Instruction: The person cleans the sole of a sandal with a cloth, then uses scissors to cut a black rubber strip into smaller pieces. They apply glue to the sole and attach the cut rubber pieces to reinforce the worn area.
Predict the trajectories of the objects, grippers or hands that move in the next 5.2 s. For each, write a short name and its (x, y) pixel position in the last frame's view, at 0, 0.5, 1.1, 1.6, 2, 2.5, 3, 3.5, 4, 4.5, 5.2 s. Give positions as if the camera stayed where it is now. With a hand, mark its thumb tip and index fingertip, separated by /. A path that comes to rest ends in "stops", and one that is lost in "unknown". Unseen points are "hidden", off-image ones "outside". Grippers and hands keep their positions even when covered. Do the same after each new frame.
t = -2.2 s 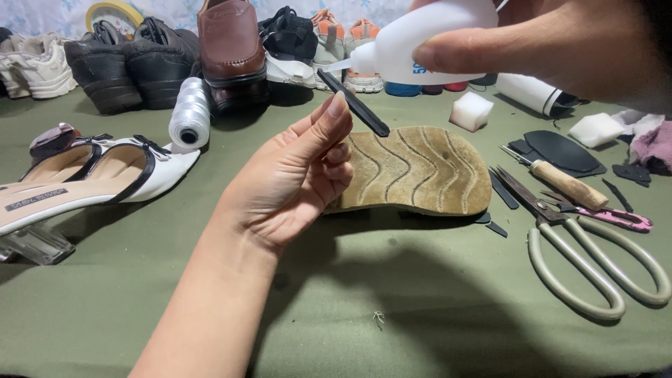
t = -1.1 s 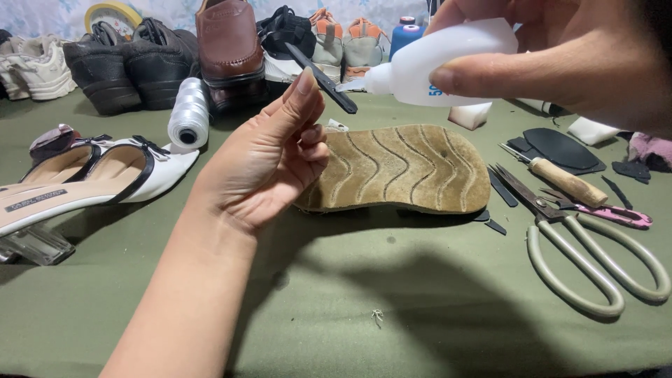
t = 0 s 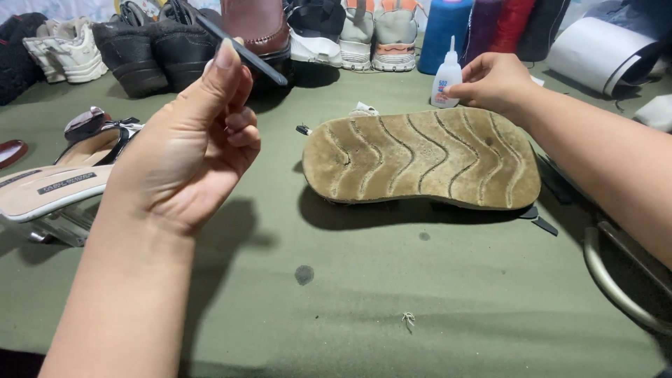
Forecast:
short black rubber strip: (242, 50) (331, 150) (335, 158) (324, 159) (324, 161) (320, 166) (320, 171) (326, 176) (327, 175) stops
sandal with tan wavy sole: (420, 160) (420, 160) (433, 158) (433, 157) (437, 157) (438, 159) (445, 163) (453, 178) (452, 178) (437, 183) (427, 185)
left hand: (230, 52)/(232, 64) (343, 143)/(326, 148) (340, 154)/(329, 166) (329, 159)/(316, 162) (330, 161)/(316, 163) (328, 165)/(316, 167) (325, 168)/(316, 168) (324, 172)/(320, 175) (329, 168)/(317, 173) (279, 134)/(259, 144) (333, 182)/(325, 158)
right hand: (442, 92)/(461, 84) (452, 99)/(469, 81) (418, 205)/(378, 105) (410, 210)/(370, 108) (409, 210)/(369, 110) (411, 212)/(369, 108) (412, 217)/(364, 114) (410, 218)/(328, 148) (412, 219)/(328, 150) (408, 222)/(328, 147) (411, 221)/(334, 146)

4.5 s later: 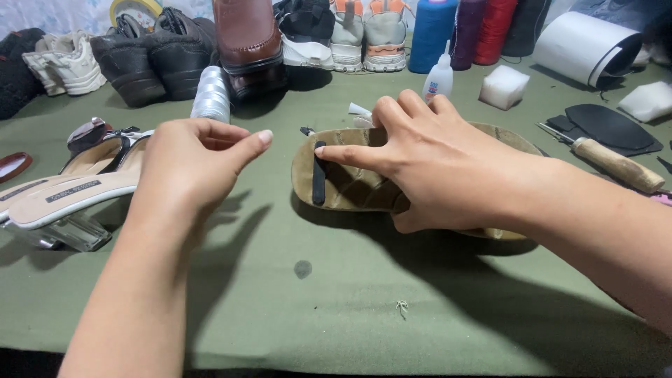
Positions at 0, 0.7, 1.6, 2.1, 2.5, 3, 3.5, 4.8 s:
short black rubber strip: (319, 173) (322, 171) (327, 162) (328, 162) (328, 162) (328, 163) (329, 159) (336, 149)
left hand: (272, 137)/(253, 147) (325, 181)/(318, 158) (333, 150)/(339, 132) (333, 147)/(335, 133) (333, 147)/(339, 134) (327, 186)/(325, 116) (331, 173)/(334, 124) (335, 157)/(336, 107)
right hand: (399, 216)/(319, 147) (402, 215)/(325, 146) (406, 211)/(334, 126) (407, 216)/(338, 124) (405, 211)/(337, 128) (402, 216)/(330, 139) (401, 211)/(331, 134) (406, 212)/(339, 135)

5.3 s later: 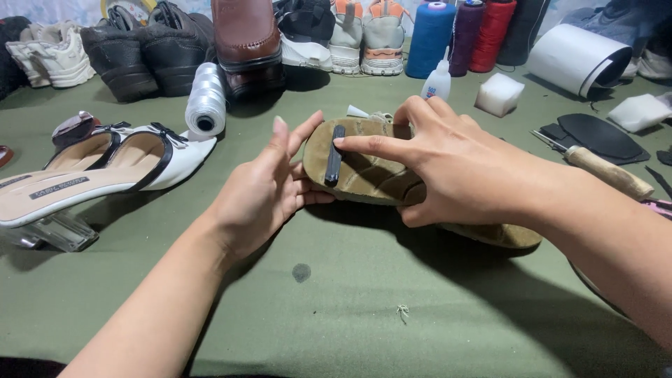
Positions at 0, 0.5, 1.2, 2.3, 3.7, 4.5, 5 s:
sandal with tan wavy sole: (420, 178) (418, 179) (417, 182) (415, 177) (397, 152) stops
awl with wooden handle: (597, 166) (597, 166) (597, 166) (597, 166) (401, 235) (396, 245) (400, 232)
left hand: (278, 121)/(322, 114) (334, 167)/(335, 129) (327, 160)/(333, 130) (337, 140)/(354, 145) (331, 141)/(323, 163) (328, 142)/(329, 164) (321, 132)/(335, 171)
right hand: (405, 218)/(340, 140) (403, 217)/(338, 144) (404, 220)/(336, 147) (404, 194)/(393, 92) (416, 253)/(398, 227) (403, 252)/(390, 251) (401, 233)/(390, 240)

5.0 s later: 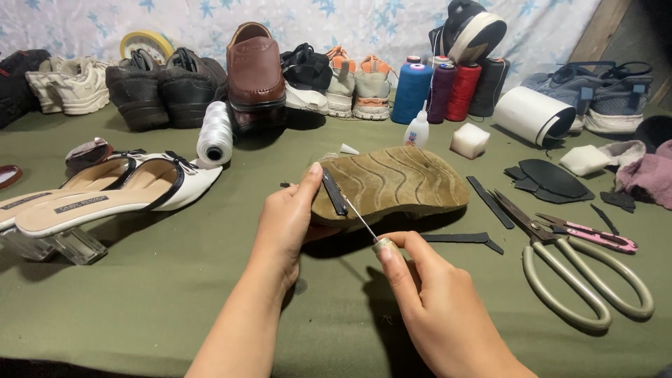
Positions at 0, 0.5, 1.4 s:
awl with wooden handle: (383, 247) (373, 256) (386, 262)
left hand: (319, 165)/(330, 198) (331, 182)/(336, 202) (341, 185)/(343, 191)
right hand: (385, 252)/(376, 259) (371, 258)/(380, 282) (391, 262)/(401, 297)

